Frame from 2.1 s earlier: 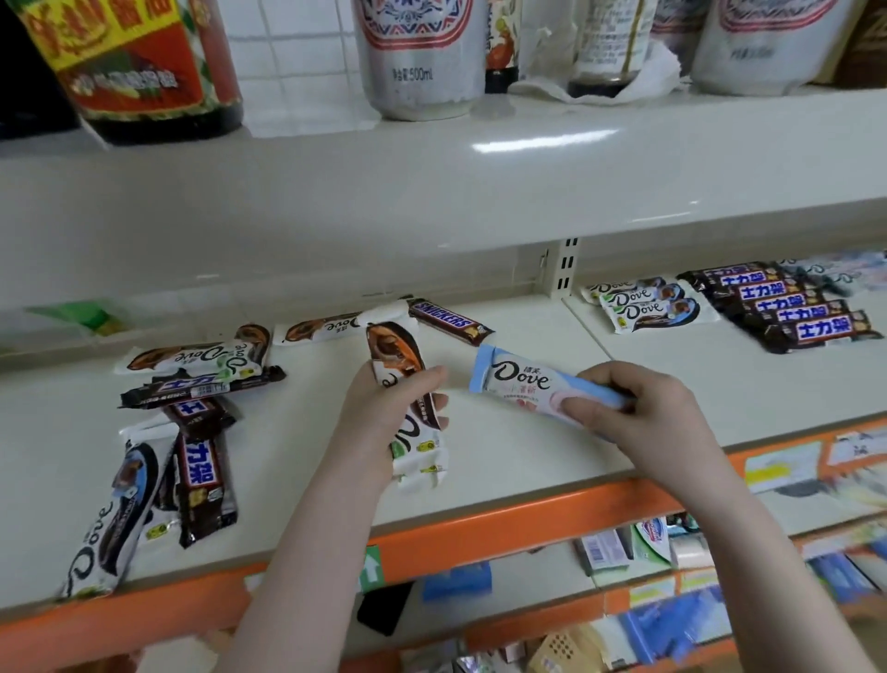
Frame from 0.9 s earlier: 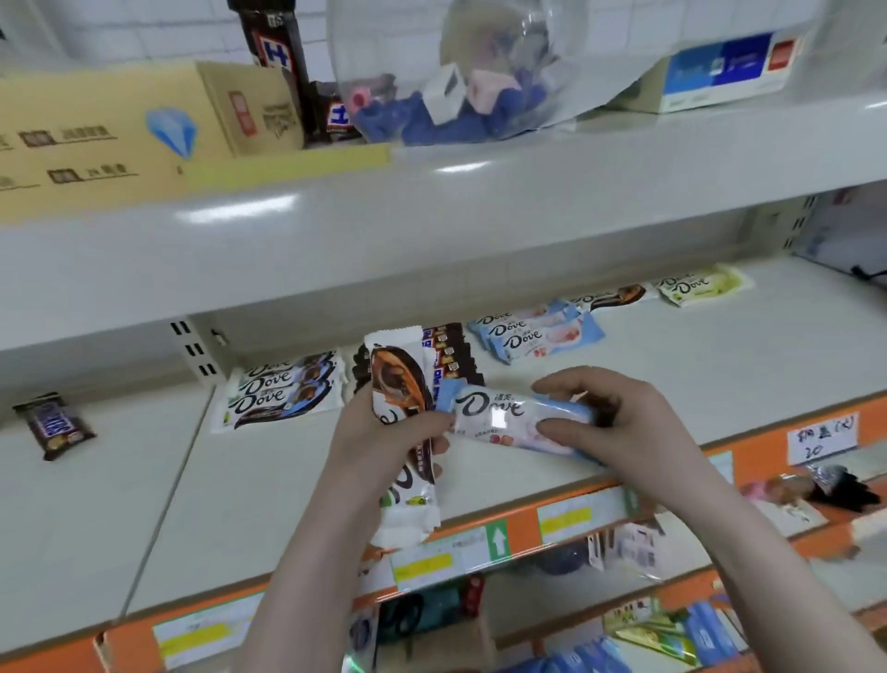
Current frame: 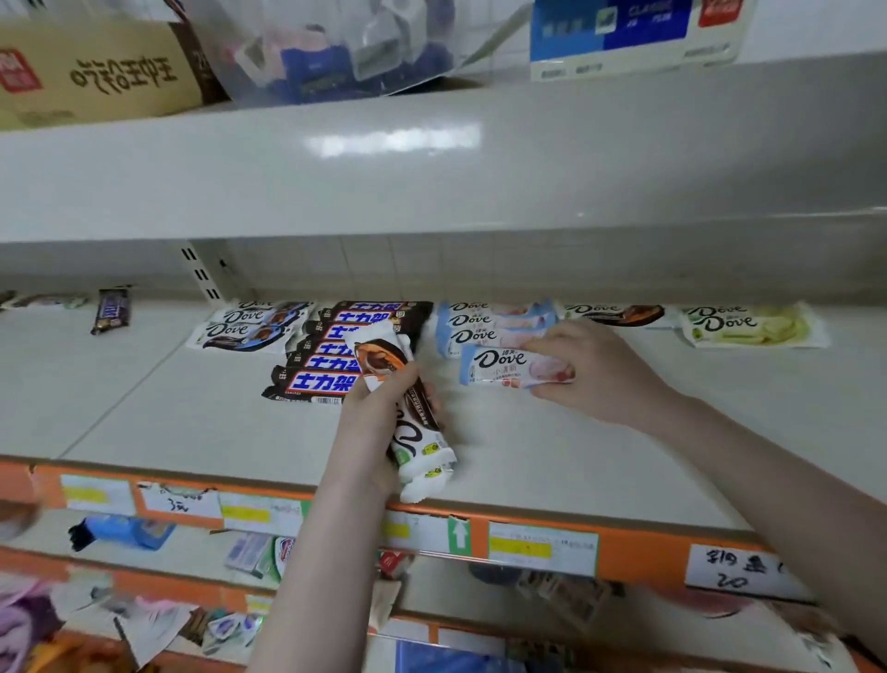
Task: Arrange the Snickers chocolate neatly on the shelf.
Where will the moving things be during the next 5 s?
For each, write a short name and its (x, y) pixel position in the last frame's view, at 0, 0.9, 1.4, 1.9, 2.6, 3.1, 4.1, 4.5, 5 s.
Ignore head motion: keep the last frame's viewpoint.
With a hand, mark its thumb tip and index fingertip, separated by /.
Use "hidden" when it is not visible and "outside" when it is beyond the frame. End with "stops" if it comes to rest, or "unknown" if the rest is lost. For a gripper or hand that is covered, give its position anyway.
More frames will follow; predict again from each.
light blue and pink Dove bar: (516, 366) (492, 363) (487, 359) (494, 353) stops
white and brown Dove bar: (410, 416) (410, 422) (417, 421) (431, 400) (534, 392) (560, 397) (617, 327) (615, 328) (628, 325)
white and brown Dove bar: (402, 400) (404, 405) (411, 404) (417, 387) (468, 420) (493, 426) (505, 428) (507, 428) (556, 415)
left hand: (423, 364)/(418, 367) (428, 375)/(425, 375) (438, 375)/(434, 376) (428, 363)/(433, 343) (512, 425)/(497, 383) (535, 420)/(527, 383) (536, 424)/(529, 399) (539, 430)/(534, 402) (581, 443)/(576, 432)
right hand: (534, 392)/(517, 347) (522, 373)/(510, 344) (515, 368)/(500, 338) (512, 376)/(504, 356) (570, 342)/(574, 344) (584, 433)/(572, 375) (638, 338)/(625, 307) (636, 329)/(626, 305) (608, 367)/(606, 362)

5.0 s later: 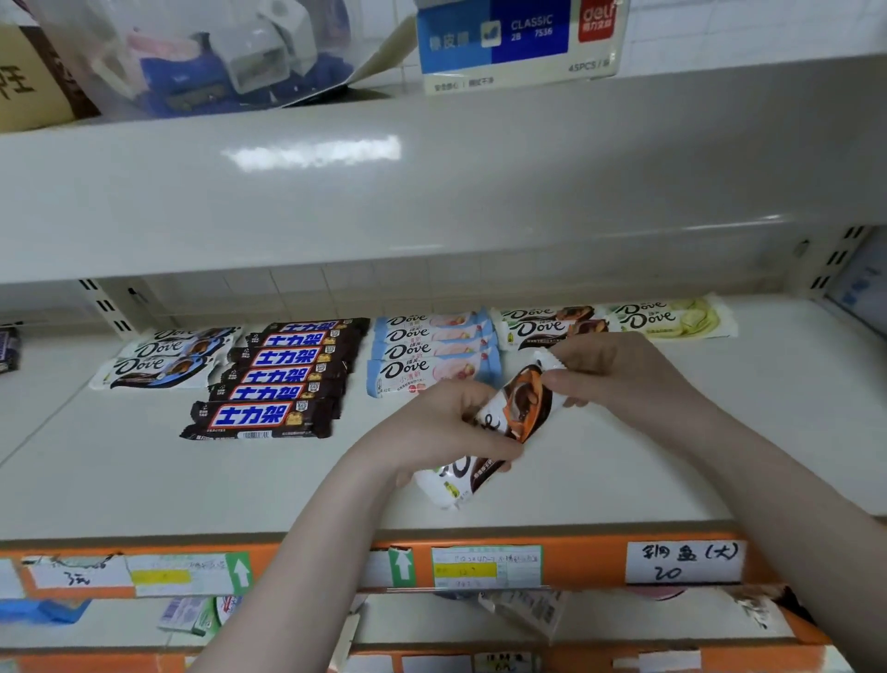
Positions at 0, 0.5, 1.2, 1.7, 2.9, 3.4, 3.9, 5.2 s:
white and brown Dove bar: (492, 427) (554, 420) (571, 348) (568, 348) hidden hidden hidden hidden
Snickers bar: (7, 348) (7, 348) (7, 348) (7, 348) (7, 348) outside outside outside
left hand: (519, 454)/(513, 443) (545, 428)/(548, 415) (533, 363)/(527, 329) (508, 356)/(490, 322) outside outside outside outside
right hand: (539, 374)/(537, 369) (588, 447)/(570, 397) (593, 361)/(574, 328) (592, 359)/(592, 335) outside outside outside outside

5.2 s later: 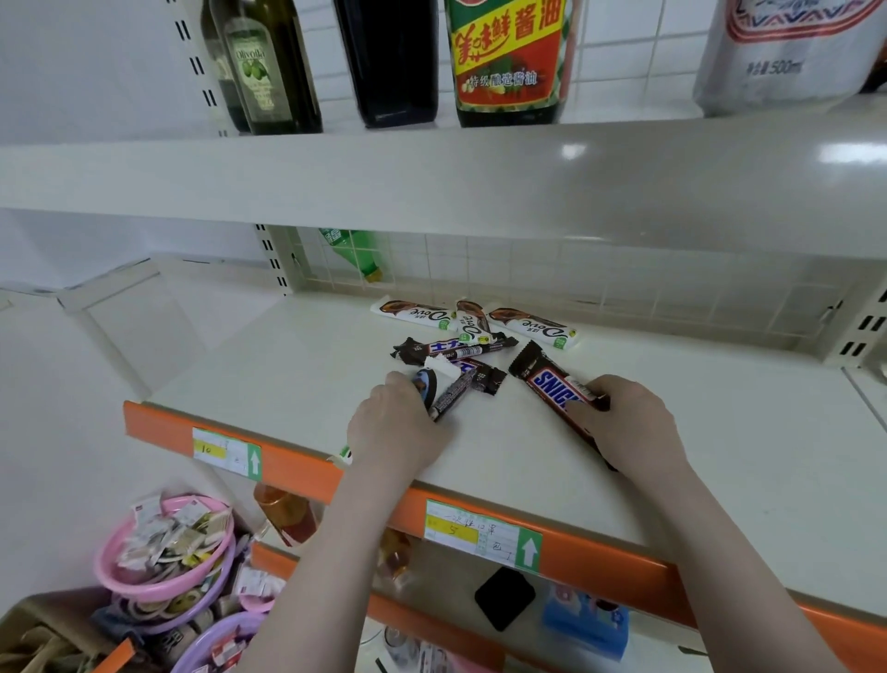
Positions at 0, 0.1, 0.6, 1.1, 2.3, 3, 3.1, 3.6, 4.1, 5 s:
Snickers bar: (561, 394) (572, 394) (694, 402) outside hidden outside outside outside outside outside
Snickers bar: (446, 398) (445, 387) (505, 391) (639, 437) outside outside outside outside outside outside
white Dove bar with blue swirl: (420, 391) (422, 381) (562, 392) (815, 463) outside outside outside outside outside outside
white Dove bar with blue swirl: hidden hidden (502, 371) (693, 429) outside outside outside outside outside outside
left hand: (446, 409)/(406, 397) (440, 405)/(408, 394) (576, 407)/(550, 381) (847, 503)/(754, 444) outside outside outside outside outside outside
right hand: (570, 395)/(578, 394) (582, 396)/(583, 396) (684, 405)/(676, 381) outside unknown

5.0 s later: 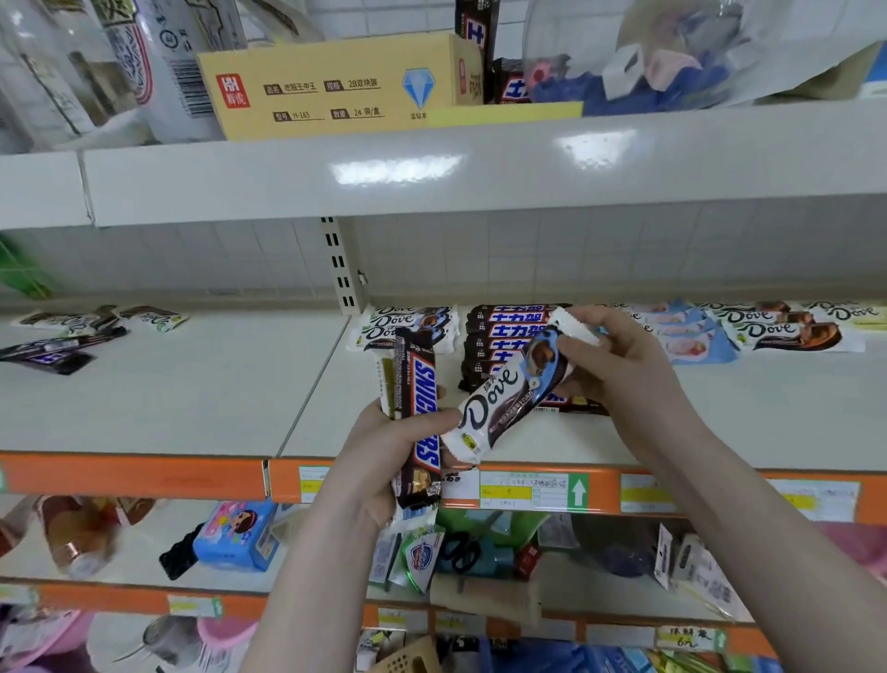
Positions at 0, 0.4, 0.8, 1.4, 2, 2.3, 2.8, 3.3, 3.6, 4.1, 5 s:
Snickers bar: (420, 413) (417, 410) (354, 412) (318, 387) (335, 397) (354, 393) (425, 410) (516, 388) (532, 403) (537, 413) (536, 425)
white Dove bar with blue swirl: (516, 386) (515, 414) (438, 418) (402, 355) (405, 352) (397, 351) stops
white Dove bar with blue swirl: (391, 402) (383, 393) (301, 396) (262, 392) (281, 401) (284, 397) (386, 360) (425, 402) (437, 400) (458, 394) (429, 420)
left hand: (460, 420)/(450, 392) (458, 401)/(442, 382) (371, 394)/(363, 382) (308, 365)/(299, 365) (296, 357)/(316, 364) (312, 347)/(342, 360) (410, 352)/(437, 375) (483, 396)/(481, 372) (497, 378)/(481, 366) (519, 367)/(505, 369) (466, 388)/(458, 383)
right hand: (556, 341)/(558, 320) (545, 436)/(540, 384) (462, 442)/(463, 390) (412, 373)/(417, 339) (413, 358)/(413, 330) (409, 334)/(411, 317) (437, 336)/(439, 341) (582, 330)/(569, 331) (568, 416)/(562, 360) (537, 368)/(543, 311) (553, 419)/(532, 389)

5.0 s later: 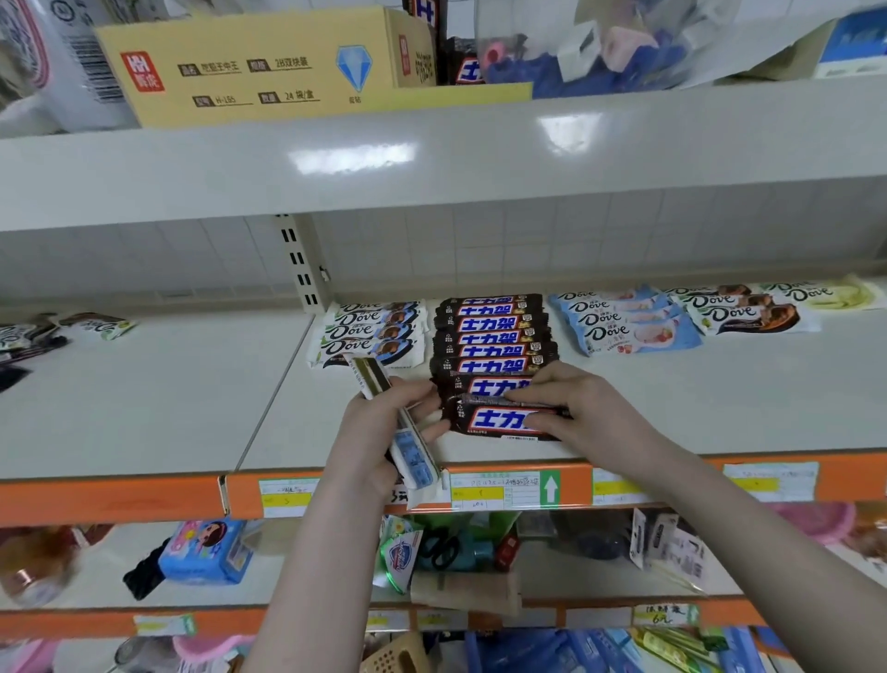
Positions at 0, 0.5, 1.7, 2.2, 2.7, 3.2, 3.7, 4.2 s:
Snickers bar: (510, 419) (512, 410) (506, 397) (504, 402) (439, 406) stops
white Dove bar with blue swirl: (396, 423) (389, 426) (389, 428) (400, 412) (582, 372) (829, 359) (754, 389) (336, 382)
left hand: (434, 387)/(426, 383) (429, 387)/(417, 389) (434, 389)/(423, 388) (357, 331)/(412, 368) (526, 334)/(547, 326) (796, 365)/(778, 352) (720, 415)/(705, 408) (315, 402)/(312, 368)
right hand: (525, 415)/(502, 385) (535, 431)/(519, 394) (533, 422)/(527, 372) (530, 414)/(524, 376) (652, 418)/(645, 382) (854, 386)/(854, 375) (719, 335)/(705, 308) (415, 370)/(407, 351)

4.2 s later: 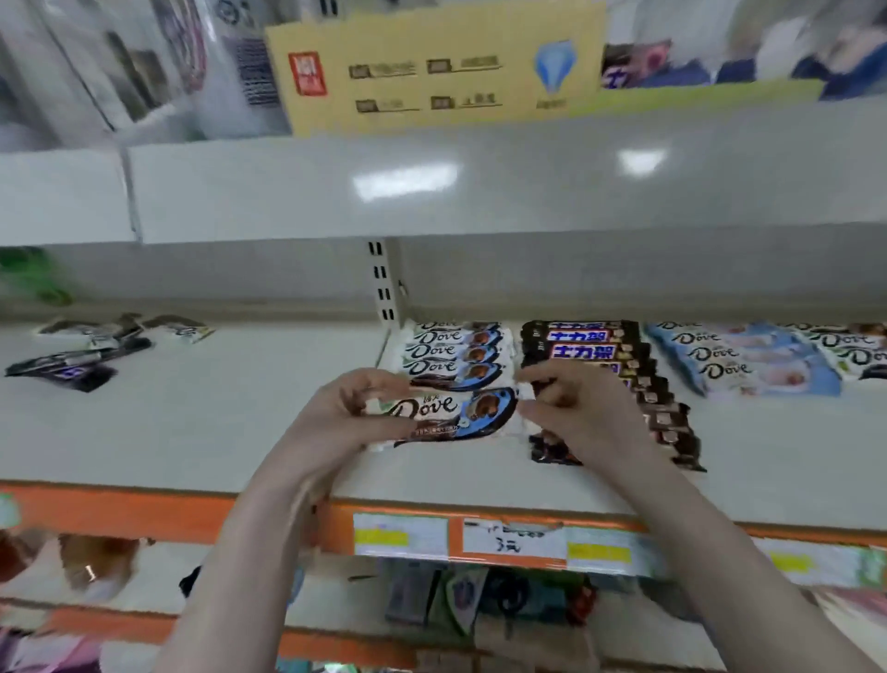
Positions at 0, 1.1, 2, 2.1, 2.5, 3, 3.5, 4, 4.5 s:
white Dove bar with blue swirl: (450, 413) (449, 394) (445, 387) stops
pair of Snickers bars: (76, 366) (76, 366) (76, 366) (76, 366) (96, 370) (75, 389) (56, 397) (24, 412) (34, 474)
white and brown Dove bar: (177, 327) (177, 327) (177, 327) (177, 327) (166, 326) (185, 342) (150, 380) (153, 414) (134, 529)
left hand: (413, 430)/(413, 393) (400, 388)/(402, 371) (45, 420)/(8, 375) (37, 408)/(3, 352) (82, 394)/(87, 340) (71, 401)/(53, 379) (38, 411)/(28, 390) (20, 442)/(9, 425) (37, 517)/(30, 491)
right hand: (521, 402)/(512, 380) (514, 385)/(502, 375) (137, 387)/(169, 359) (122, 372)/(152, 346) (153, 329)/(181, 323) (165, 359)/(192, 348) (134, 389)/(135, 389) (136, 412)/(135, 396) (116, 537)/(109, 512)

